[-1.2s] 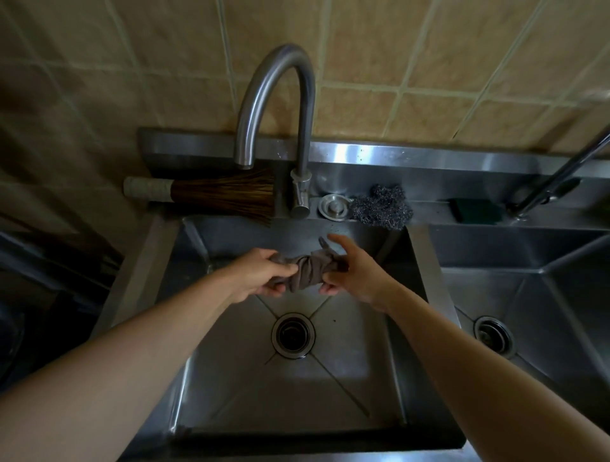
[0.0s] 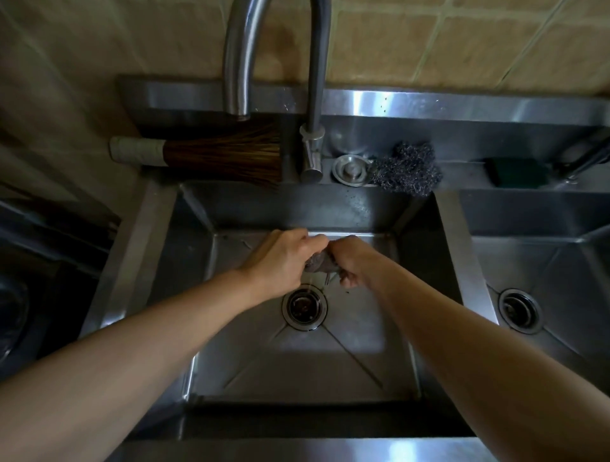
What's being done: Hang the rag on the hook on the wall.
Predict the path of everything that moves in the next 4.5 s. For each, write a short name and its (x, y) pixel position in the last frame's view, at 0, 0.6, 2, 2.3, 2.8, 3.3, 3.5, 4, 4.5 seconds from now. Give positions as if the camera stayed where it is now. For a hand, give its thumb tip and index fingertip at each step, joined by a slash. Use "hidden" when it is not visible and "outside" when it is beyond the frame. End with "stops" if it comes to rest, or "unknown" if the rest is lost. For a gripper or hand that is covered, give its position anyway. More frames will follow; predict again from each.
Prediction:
gray-brown rag: (322, 261) (317, 272) (304, 283) (308, 278) (330, 243) (411, 247) (459, 212) (580, 281) outside
left hand: (290, 265)/(311, 254) (287, 267)/(307, 263) (287, 272)/(289, 262) (286, 274)/(291, 267) (308, 249)/(313, 235) (311, 236)/(319, 254) (442, 183)/(436, 170) (537, 24)/outside outside
right hand: (330, 253)/(326, 259) (324, 264)/(322, 271) (336, 280)/(333, 269) (324, 268)/(321, 268) (371, 218)/(361, 214) (493, 163)/(493, 171) (516, 117)/(531, 130) outside outside

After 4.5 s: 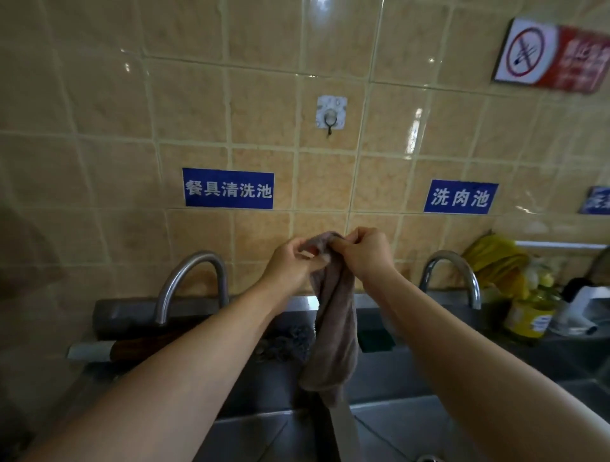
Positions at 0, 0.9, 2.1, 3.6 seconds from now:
gray-brown rag: (332, 319) (348, 233) (337, 212) (324, 221)
left hand: (329, 257)/(323, 248) (339, 173)/(340, 167) (337, 141)/(337, 138) (309, 189)/(308, 190)
right hand: (329, 236)/(344, 246) (353, 175)/(353, 174) (347, 139)/(349, 139) (341, 205)/(340, 202)

